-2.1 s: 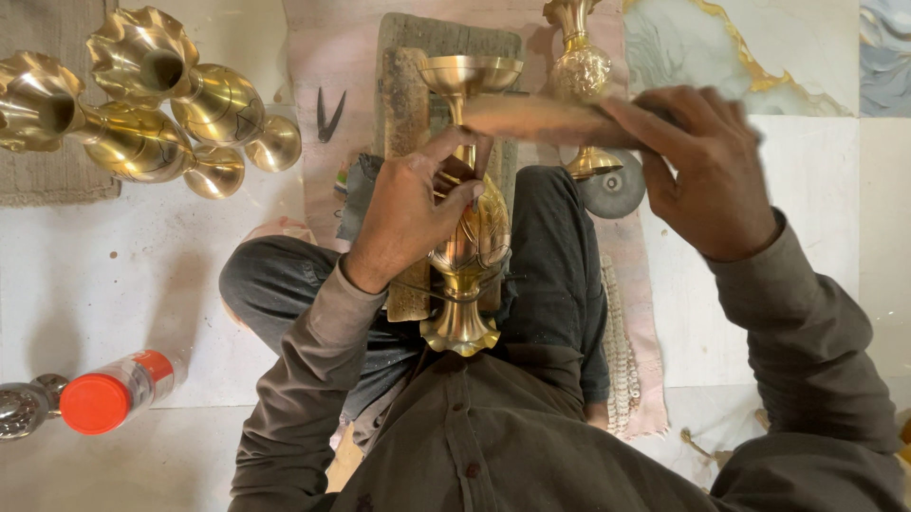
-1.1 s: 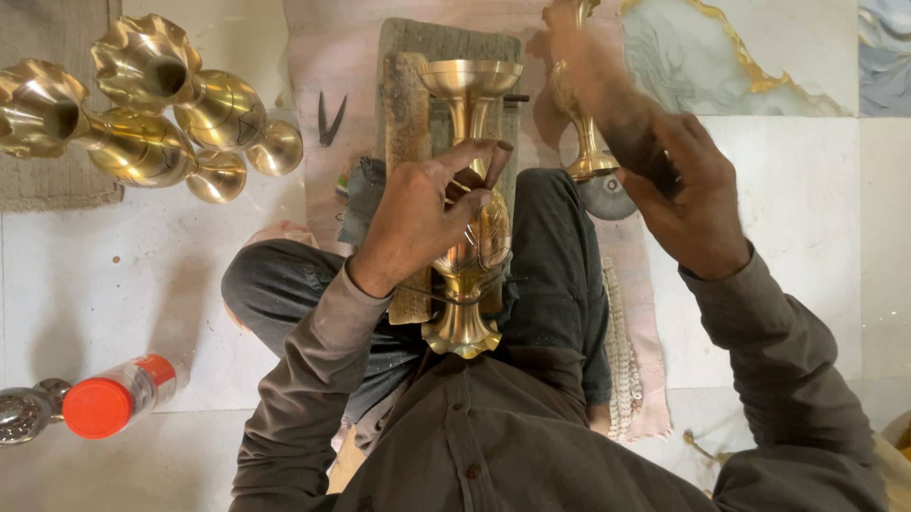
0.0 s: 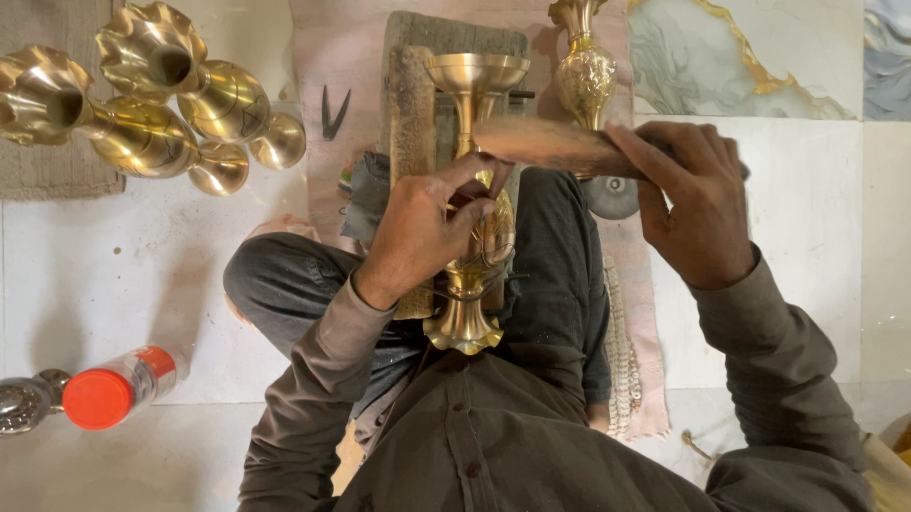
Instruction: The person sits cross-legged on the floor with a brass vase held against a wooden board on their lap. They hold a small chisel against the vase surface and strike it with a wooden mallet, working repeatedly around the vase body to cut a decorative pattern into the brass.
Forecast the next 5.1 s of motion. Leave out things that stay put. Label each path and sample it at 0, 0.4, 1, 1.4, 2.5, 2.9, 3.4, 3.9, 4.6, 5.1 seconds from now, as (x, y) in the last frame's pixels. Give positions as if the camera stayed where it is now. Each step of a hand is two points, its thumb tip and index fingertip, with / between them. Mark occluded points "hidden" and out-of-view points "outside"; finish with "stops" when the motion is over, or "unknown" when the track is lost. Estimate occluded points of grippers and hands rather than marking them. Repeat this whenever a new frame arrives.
wooden mallet stick: (598, 151) (607, 146) (634, 131) (598, 180) (592, 164) (589, 134) (553, 176) (565, 176) (597, 152) (577, 120)
small chisel: (497, 185) (494, 186) (492, 197) (474, 211) (450, 203) (395, 149) (412, 138) (428, 178) (473, 182) (473, 187)
brass vase with leaf pattern: (475, 220) (475, 220) (475, 220) (475, 220) (475, 220) (475, 220) (473, 209) (490, 200) (484, 204) (484, 204)
left hand: (492, 205)/(503, 162) (491, 209)/(502, 161) (482, 218)/(493, 167) (478, 213)/(482, 172) (452, 215)/(447, 168) (406, 140)/(380, 94) (423, 125)/(393, 75) (449, 181)/(431, 156) (478, 205)/(470, 148) (476, 208)/(476, 183)
right hand: (634, 178)/(629, 121) (630, 178)/(631, 121) (634, 185)/(634, 123) (637, 199)/(612, 158) (651, 181)/(595, 155) (564, 202)/(578, 150) (500, 234)/(512, 212) (547, 220)/(561, 203) (643, 177)/(607, 138) (637, 140)/(579, 99)

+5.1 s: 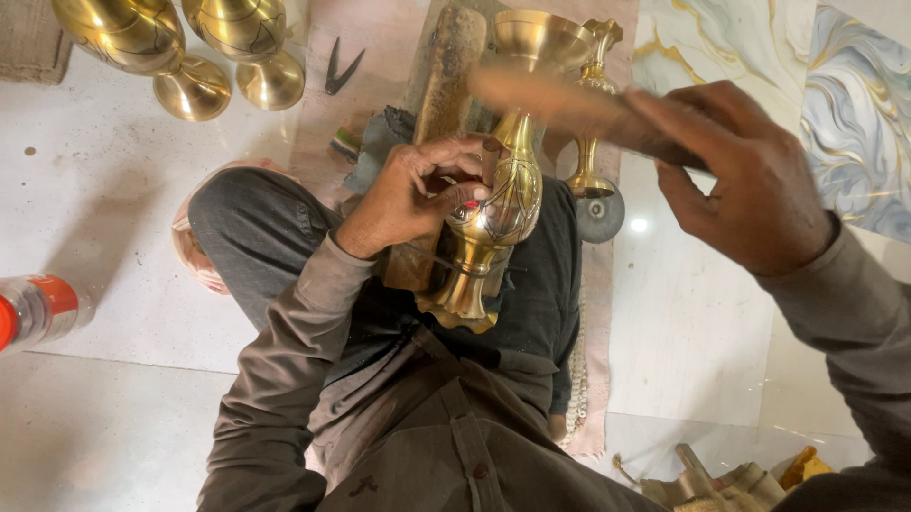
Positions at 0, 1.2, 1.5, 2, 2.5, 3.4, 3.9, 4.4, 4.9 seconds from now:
wooden mallet stick: (619, 121) (587, 97) (586, 68) (570, 92) (592, 117) (579, 122) (526, 144) (599, 158) (594, 164)
small chisel: (488, 171) (478, 162) (471, 169) (467, 176) (461, 179) (453, 189) (447, 194) (447, 194) (444, 202)
left hand: (487, 192)/(492, 167) (482, 187)/(478, 134) (476, 189)/(470, 135) (474, 195)/(459, 143) (470, 195)/(456, 151) (464, 198)/(435, 158) (460, 205)/(437, 173) (454, 206)/(432, 177) (456, 211)/(436, 184)
right hand: (665, 154)/(632, 98) (635, 121)/(586, 56) (642, 120)/(619, 51) (637, 129)/(593, 66) (616, 129)/(555, 100) (586, 142)/(517, 104) (581, 153)/(521, 124) (584, 164)/(530, 133) (577, 181)/(528, 148)

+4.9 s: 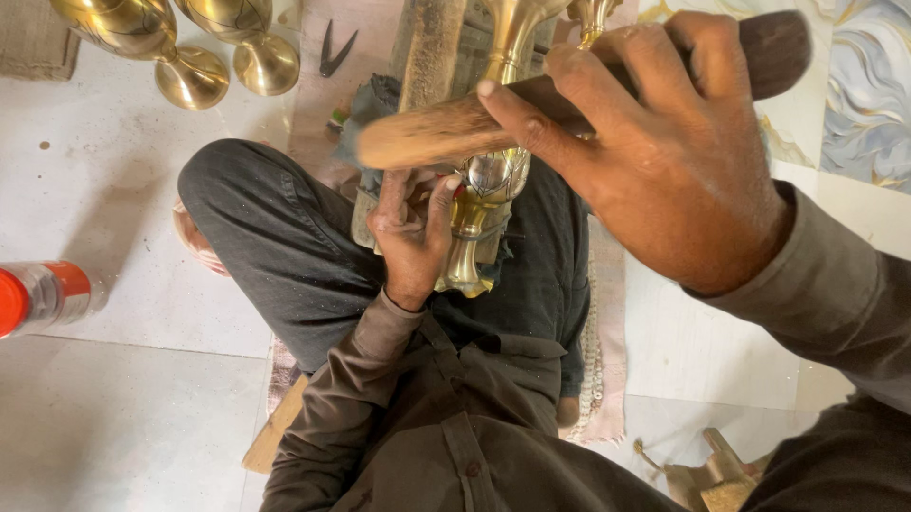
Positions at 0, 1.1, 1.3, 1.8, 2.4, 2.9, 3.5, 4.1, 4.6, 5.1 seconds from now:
wooden mallet stick: (576, 102) (585, 136) (598, 138) (572, 155) (616, 160) (612, 180) (595, 205) (579, 215) (566, 215) (633, 189)
small chisel: (438, 174) hidden hidden hidden hidden hidden hidden (414, 161) (527, 155) (538, 158)
left hand: (451, 182)/(429, 155) (452, 192)/(437, 174) (452, 194)/(438, 174) (451, 199)/(443, 186) (454, 204)/(443, 188) (450, 214)/(453, 200) (455, 211)/(451, 195) (442, 154)/(436, 129) (507, 175)/(541, 124) (513, 177)/(557, 128)
right hand: (561, 124)/(506, 90) (561, 170)/(506, 137) (560, 166)/(509, 133) (567, 173)/(513, 142) (585, 176)/(532, 154) (590, 193)/(545, 172) (594, 218)/(568, 202) (581, 244)/(599, 194) (555, 252)/(577, 205) (609, 240)/(646, 187)

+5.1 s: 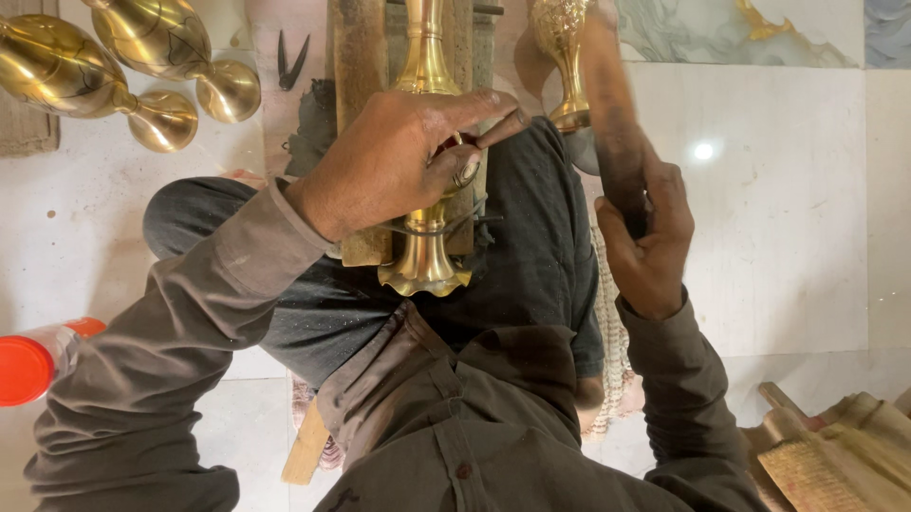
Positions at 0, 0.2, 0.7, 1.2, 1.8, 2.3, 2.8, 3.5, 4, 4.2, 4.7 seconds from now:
wooden mallet stick: (619, 142) (609, 143) (639, 159) (585, 187) (625, 205) (580, 204) (584, 205) (577, 220) (599, 217) (576, 217) (573, 221)
small chisel: (498, 132) (502, 132) (516, 144) (516, 157) (515, 168) (511, 173) (510, 180) (507, 194) (506, 194) (505, 194) (500, 202)
left hand: (477, 158)/(509, 95) (471, 154)/(508, 98) (471, 161)/(527, 113) (477, 158)/(538, 129) (477, 167)/(532, 144) (469, 160)/(533, 146) (455, 171)/(523, 160) (458, 193)/(526, 174) (464, 205)/(524, 185) (465, 205)/(520, 176) (459, 189)/(518, 180)
right hand: (604, 202)/(632, 138) (610, 200)/(636, 143) (596, 220)/(621, 171) (591, 235)/(631, 184) (581, 240)/(619, 200) (576, 244)/(621, 208) (580, 247)/(617, 214) (574, 254)/(616, 224) (588, 253)/(623, 226) (579, 253)/(615, 220) (577, 250)/(614, 225)

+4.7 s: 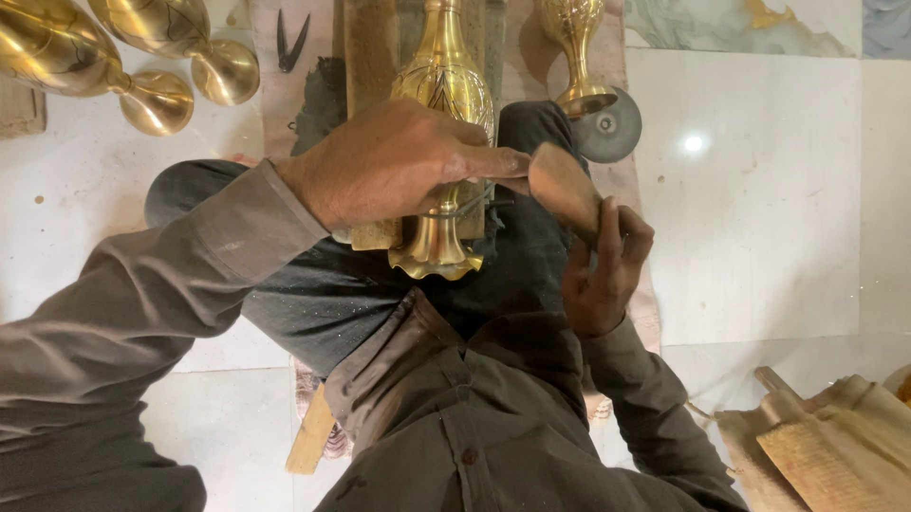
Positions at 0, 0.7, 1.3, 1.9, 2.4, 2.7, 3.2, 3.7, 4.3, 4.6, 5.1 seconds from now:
wooden mallet stick: (581, 206) (610, 243) (600, 230) (581, 174) (586, 97) (593, 27) outside outside outside outside outside
small chisel: (512, 185) (508, 200) (499, 208) (398, 102) (425, 83) (426, 79) (430, 75) (425, 69) (421, 75) (420, 76) (418, 90)
left hand: (470, 172)/(532, 163) (454, 185)/(514, 182) (445, 192)/(512, 187) (409, 121)/(396, 57) (423, 107)/(402, 22) (427, 107)/(410, 28) (432, 107)/(410, 27) (435, 102)/(407, 21) (436, 99)/(401, 26) (435, 98)/(396, 27) (434, 116)/(392, 55)
right hand: (583, 236)/(622, 210) (596, 239)/(628, 220) (595, 239)/(598, 233) (592, 210)/(596, 153) (646, 126)/(610, 75) (658, 50)/outside (613, 12)/outside outside outside outside outside

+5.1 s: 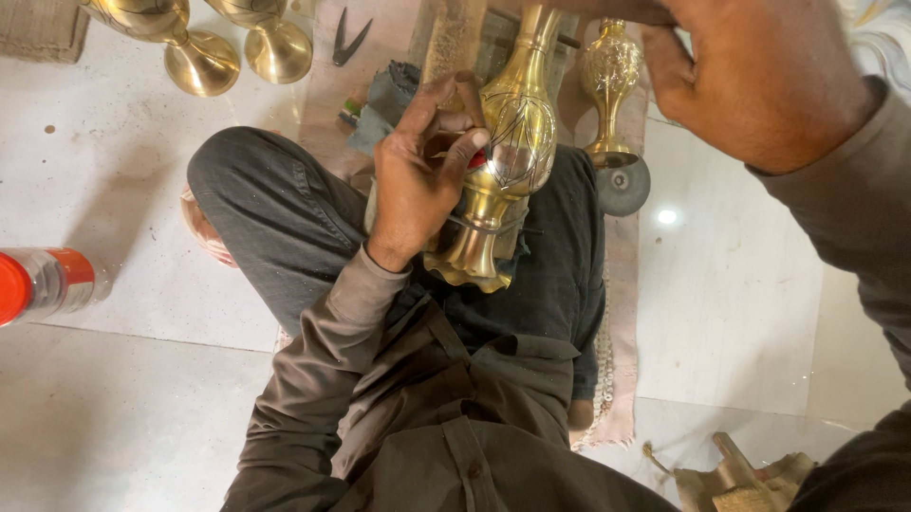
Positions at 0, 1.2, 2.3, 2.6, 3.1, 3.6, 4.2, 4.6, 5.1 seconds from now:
wooden mallet stick: (619, 9) (552, 39) (573, 51) (552, 67) (623, 79) (600, 85) (625, 99) (577, 124) (623, 120)
small chisel: (473, 111) (459, 125) (465, 140) (469, 146) (470, 150) (465, 154) hidden hidden hidden
left hand: (481, 138)/(457, 74) (475, 146)/(441, 94) (477, 157)/(446, 110) (476, 159)/(453, 121) (473, 164)/(450, 128) (476, 167)/(448, 131) (483, 176)/(462, 151) (479, 178)/(464, 164) (476, 183)/(461, 165)
right hand: (663, 36)/outside (626, 31)/(560, 0) (616, 54)/(557, 28) (611, 72)/(556, 46) (667, 109)/(592, 79) (644, 110)/(578, 80) (625, 114)/(560, 84) (639, 132)/(584, 95) (630, 134)/(570, 106)

